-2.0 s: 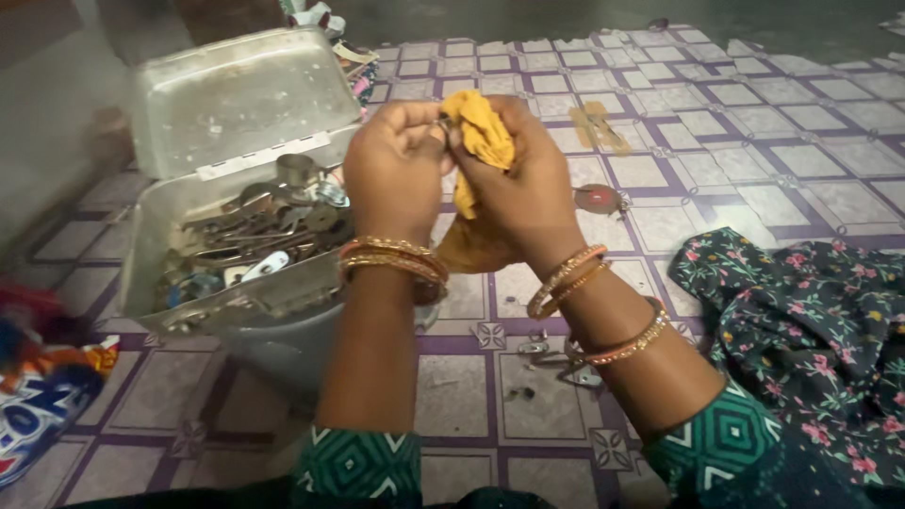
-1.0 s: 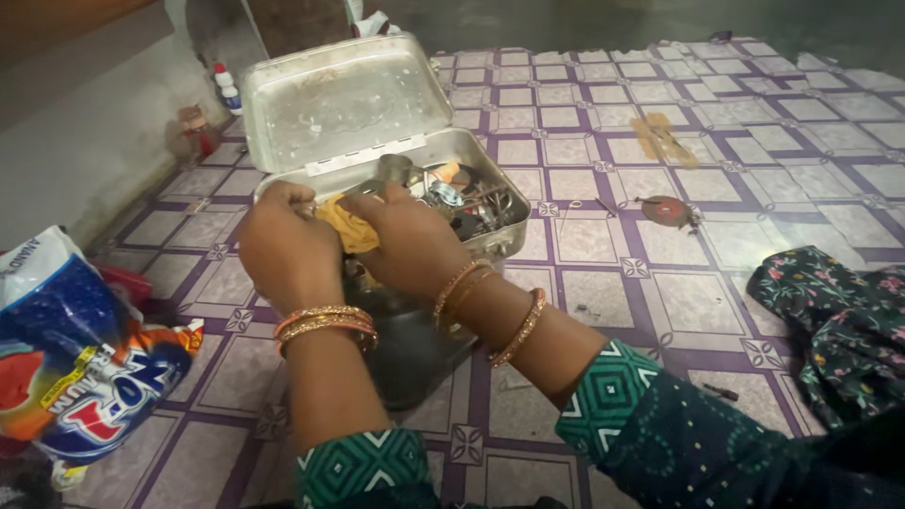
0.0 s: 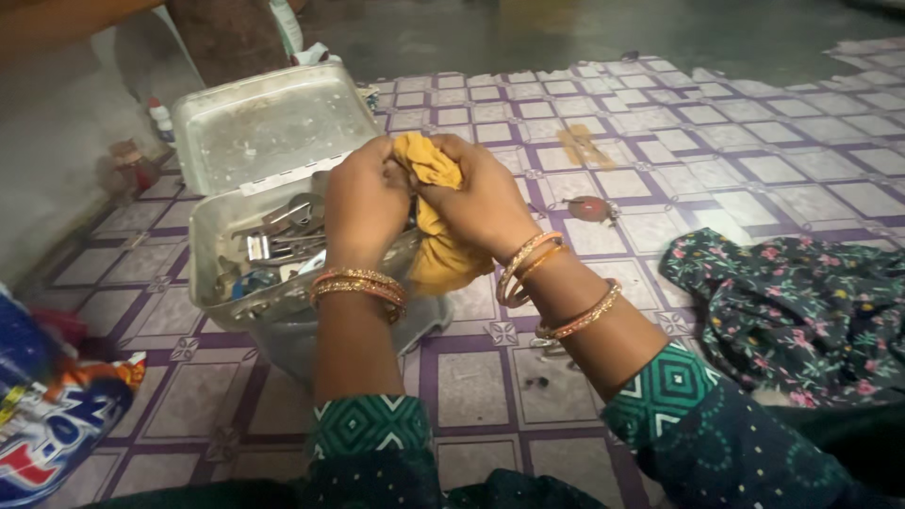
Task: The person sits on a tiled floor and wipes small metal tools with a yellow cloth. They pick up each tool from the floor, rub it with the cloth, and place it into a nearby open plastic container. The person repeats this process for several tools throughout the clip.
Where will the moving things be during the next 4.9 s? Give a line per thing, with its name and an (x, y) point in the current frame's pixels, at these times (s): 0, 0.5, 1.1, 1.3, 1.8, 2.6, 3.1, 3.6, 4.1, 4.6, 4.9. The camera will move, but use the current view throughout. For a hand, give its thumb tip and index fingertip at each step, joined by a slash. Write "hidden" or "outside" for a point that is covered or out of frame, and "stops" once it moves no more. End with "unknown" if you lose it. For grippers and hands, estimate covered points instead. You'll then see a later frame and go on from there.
yellow cloth: (437, 205) (563, 230) (623, 316) (622, 347) (622, 377) (599, 312) (574, 277) (565, 272) stops
small thin metal tool: (400, 171) (533, 191) hidden hidden hidden hidden hidden hidden hidden hidden hidden
left hand: (394, 163)/(399, 153) (530, 193)/(534, 177) (589, 287)/(590, 280) (579, 316)/(579, 311) (576, 357)/(573, 353) (554, 297)/(553, 292) (543, 228)/(547, 232) (535, 229)/(538, 226) (540, 226)/(542, 218) (537, 223)/(541, 224) (517, 209)/(524, 210)
right hand: (425, 192)/(424, 152) (551, 202)/(547, 183) (598, 285)/(602, 266) (600, 316)/(601, 308) (607, 365)/(598, 347) (587, 288)/(588, 275) (559, 241)/(562, 234) (560, 234)/(556, 225) (564, 227)/(558, 218) (556, 238)/(557, 224) (555, 236)/(555, 224)

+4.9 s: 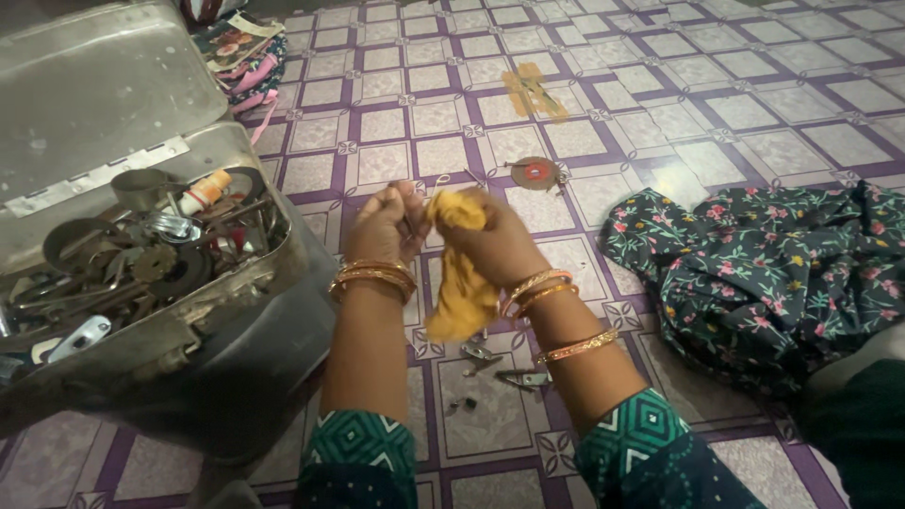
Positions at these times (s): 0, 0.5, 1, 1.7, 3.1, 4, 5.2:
yellow cloth: (460, 269) (477, 233) (493, 223) (498, 214) (496, 219) (492, 241) (495, 238)
small thin metal tool: hidden (454, 196) (475, 200) (482, 193) (478, 196) (478, 196) (467, 189)
left hand: (396, 189)/(408, 189) (459, 203)/(461, 210) (469, 212)/(470, 210) (480, 205)/(469, 206) (469, 194)/(462, 196) (480, 199)/(475, 206) (469, 190)/(479, 218)
right hand: (442, 226)/(443, 208) (469, 195)/(470, 180) (482, 182)/(485, 173) (491, 168)/(499, 160) (491, 165)/(494, 166) (477, 160)/(482, 165) (471, 175)/(472, 189)

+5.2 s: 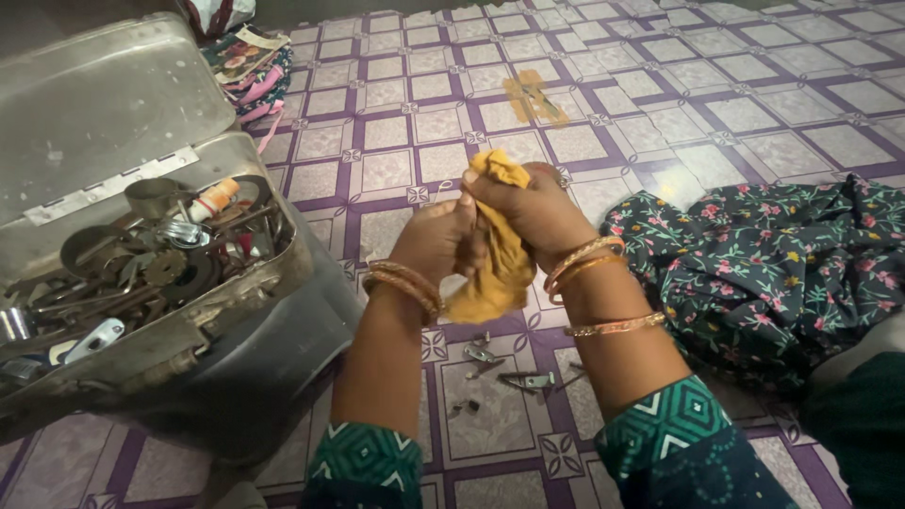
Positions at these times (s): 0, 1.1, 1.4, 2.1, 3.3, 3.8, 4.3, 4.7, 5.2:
yellow cloth: (495, 243) (469, 187) (420, 149) (605, 213) (577, 59) (606, 132) (584, 317) (519, 323) (518, 301)
small thin metal tool: (468, 195) hidden hidden outside hidden hidden (423, 120) (418, 204) (453, 242)
left hand: (470, 197)/(480, 224) (442, 161)/(427, 160) (373, 129)/(386, 107) (470, 10)/(456, 29) outside outside (417, 126)/(411, 97) (413, 217)/(408, 200) (456, 247)/(455, 237)
right hand: (471, 182)/(472, 195) (462, 182)/(455, 152) (426, 158)/(407, 101) (575, 103)/(525, 43) (545, 69)/(530, 45) (578, 56)/outside (544, 225)/(474, 105) (463, 256)/(446, 206) (502, 283)/(477, 243)

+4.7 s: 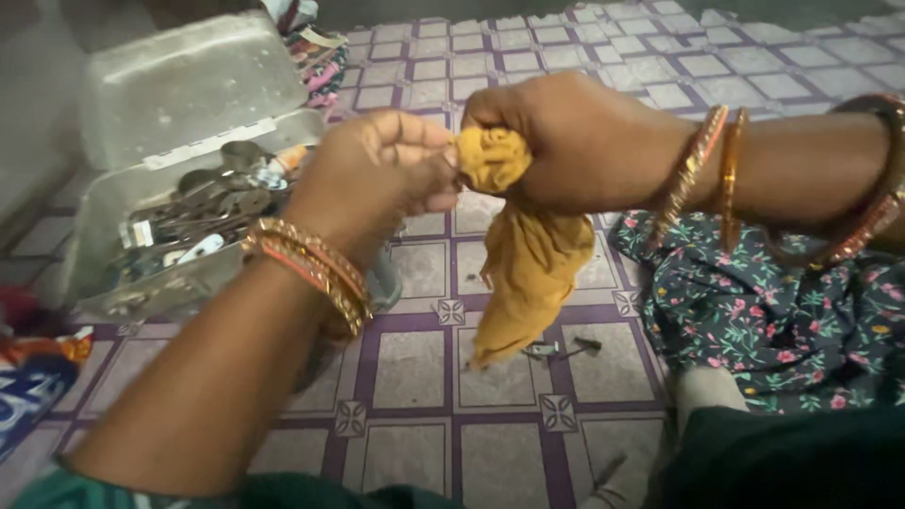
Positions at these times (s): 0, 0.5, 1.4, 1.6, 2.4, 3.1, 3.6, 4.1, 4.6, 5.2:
yellow cloth: (526, 247) (529, 254) (514, 261) (520, 292) (502, 263) (516, 276) (520, 305) (551, 287) (601, 254) (566, 262)
small thin metal tool: (454, 153) (478, 202) (461, 220) (462, 224) (474, 237) (484, 248) (481, 261) hidden hidden (548, 229)
left hand: (450, 161)/(447, 150) (480, 205)/(479, 199) (442, 206)/(434, 199) (446, 213)/(435, 206) (480, 249)/(485, 241) (475, 251)/(478, 249) (485, 265)/(485, 260) (511, 236)/(509, 236) (545, 187)/(545, 185) (539, 228)/(535, 227)
right hand: (486, 191)/(476, 152) (517, 238)/(498, 204) (496, 244)/(489, 229) (498, 250)/(493, 231) (528, 255)/(471, 220) (532, 272)/(503, 220) (552, 280)/(513, 244) (565, 265)/(545, 223) (589, 233)/(575, 213) (585, 244)/(568, 218)

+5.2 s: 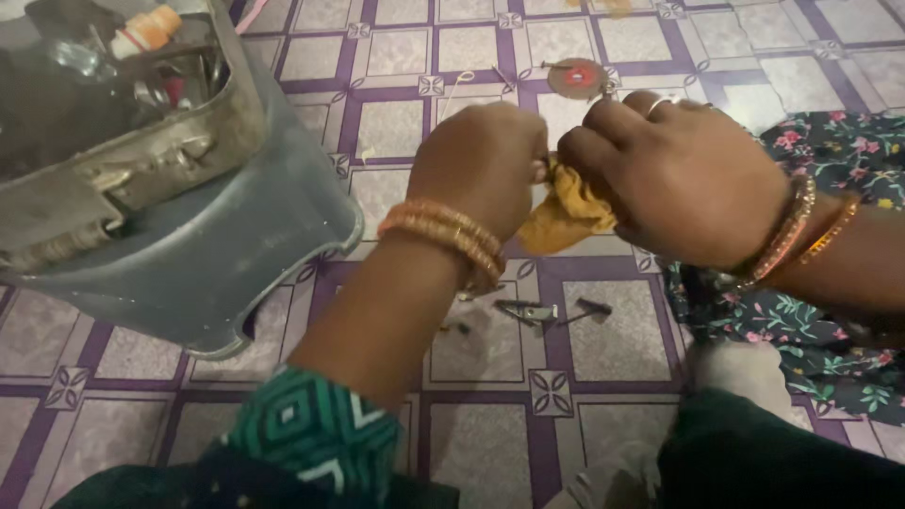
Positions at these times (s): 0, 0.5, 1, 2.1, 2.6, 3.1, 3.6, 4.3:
yellow cloth: (568, 209) (557, 252) (558, 249) (355, 269) (93, 310) (114, 221) (178, 199) (219, 177)
small thin metal tool: (547, 160) (527, 176) (525, 176) (184, 169) outside outside (76, 131) (101, 94)
left hand: (535, 157)/(530, 155) (509, 179)/(509, 178) (506, 184)/(503, 184) (183, 189)/(144, 175) outside outside (38, 127)/(49, 106) (68, 125)/(81, 78)
right hand: (599, 184)/(579, 145) (590, 227)/(563, 161) (585, 220)/(560, 179) (373, 239)/(324, 144) (171, 263)/outside (141, 180)/(25, 64) (190, 158)/(100, 66) (213, 134)/(190, 70)

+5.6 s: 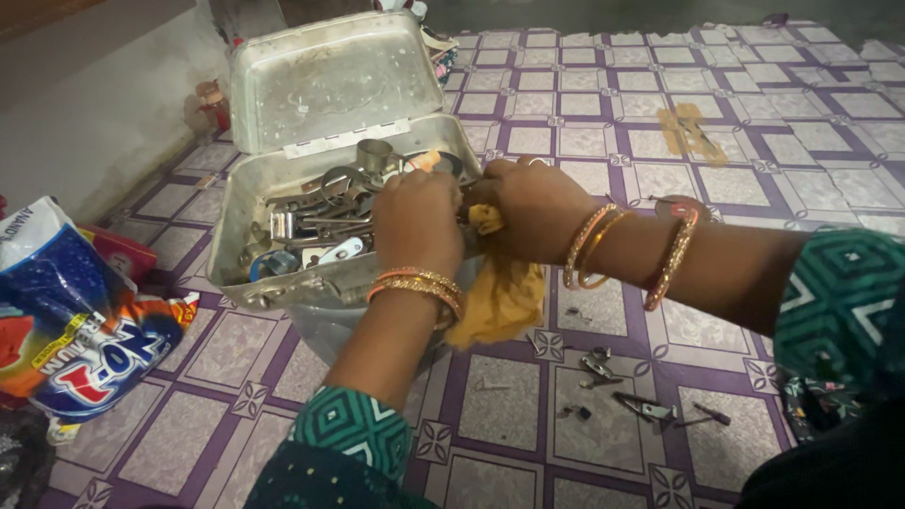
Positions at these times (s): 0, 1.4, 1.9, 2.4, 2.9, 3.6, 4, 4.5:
yellow cloth: (498, 283) (653, 399) (621, 384) (586, 357) (732, 348) (653, 317) (641, 323) (634, 342)
left hand: (444, 200)/(449, 201) (607, 344)/(615, 295) (604, 388)/(599, 379) (560, 376)/(578, 366) (572, 424)/(568, 366) (566, 381)/(561, 355) (574, 396)/(565, 344) (589, 438)/(593, 373)
right hand: (482, 253)/(473, 215) (669, 332)/(604, 260) (607, 353)/(612, 326) (579, 380)/(568, 365) (727, 365)/(734, 342) (649, 337)/(649, 303) (611, 328)/(592, 305) (632, 372)/(615, 343)

